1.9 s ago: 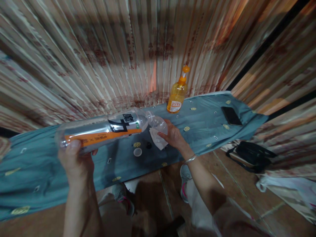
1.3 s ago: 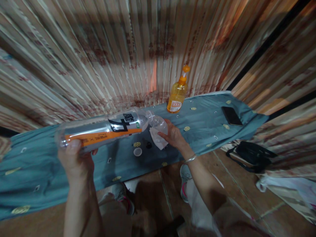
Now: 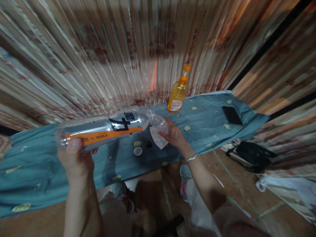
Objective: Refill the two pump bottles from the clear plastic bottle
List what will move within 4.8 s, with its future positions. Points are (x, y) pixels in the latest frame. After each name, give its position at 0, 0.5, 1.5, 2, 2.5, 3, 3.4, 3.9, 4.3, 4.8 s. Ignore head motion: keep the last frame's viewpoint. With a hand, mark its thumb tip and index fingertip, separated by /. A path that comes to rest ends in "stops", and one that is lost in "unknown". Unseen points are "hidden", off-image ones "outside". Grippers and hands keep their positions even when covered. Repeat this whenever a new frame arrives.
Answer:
left hand: (84, 138)/(76, 133) (84, 138)/(74, 131) (83, 138)/(76, 132) (84, 138)/(74, 129) (84, 138)/(74, 130) (84, 138)/(77, 130) (84, 138)/(80, 133) (85, 138)/(81, 134) (85, 138)/(80, 132) (84, 138)/(81, 128)

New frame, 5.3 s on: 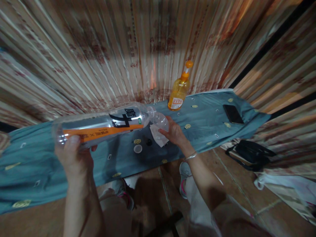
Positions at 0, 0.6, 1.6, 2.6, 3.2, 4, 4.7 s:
left hand: (83, 135)/(78, 124) (83, 135)/(79, 124) (63, 143)/(80, 123) (74, 140)/(70, 121) (76, 139)/(70, 117) (76, 139)/(66, 116) (75, 139)/(66, 115)

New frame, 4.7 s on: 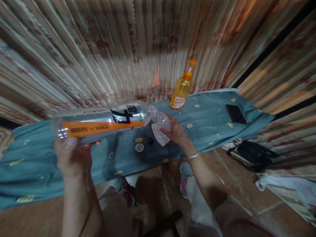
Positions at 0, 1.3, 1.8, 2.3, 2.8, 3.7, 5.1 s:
left hand: (78, 137)/(70, 112) (80, 137)/(69, 110) (81, 136)/(65, 109) (81, 135)/(69, 111) (81, 135)/(70, 110) (81, 135)/(69, 113) (79, 136)/(73, 124)

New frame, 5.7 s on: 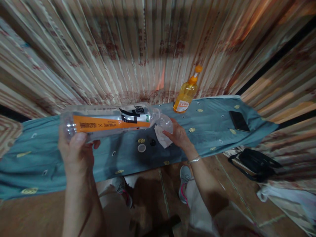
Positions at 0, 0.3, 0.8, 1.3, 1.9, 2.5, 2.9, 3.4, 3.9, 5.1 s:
left hand: (89, 133)/(82, 120) (89, 132)/(80, 122) (89, 132)/(73, 113) (89, 132)/(76, 112) (90, 132)/(80, 110) (90, 132)/(82, 114) (89, 133)/(80, 116) (90, 134)/(83, 120) (90, 132)/(82, 117) (92, 133)/(82, 117)

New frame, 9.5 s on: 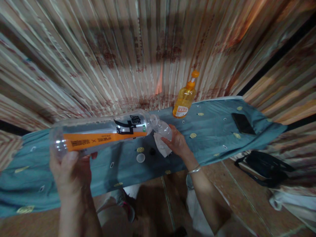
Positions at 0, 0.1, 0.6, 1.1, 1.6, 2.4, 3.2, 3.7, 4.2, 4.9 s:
left hand: (82, 149)/(72, 134) (81, 150)/(71, 135) (82, 150)/(71, 136) (82, 151)/(72, 140) (83, 152)/(73, 141) (82, 151)/(69, 134) (81, 152)/(68, 137) (81, 153)/(68, 138) (81, 153)/(69, 135) (81, 153)/(69, 142)

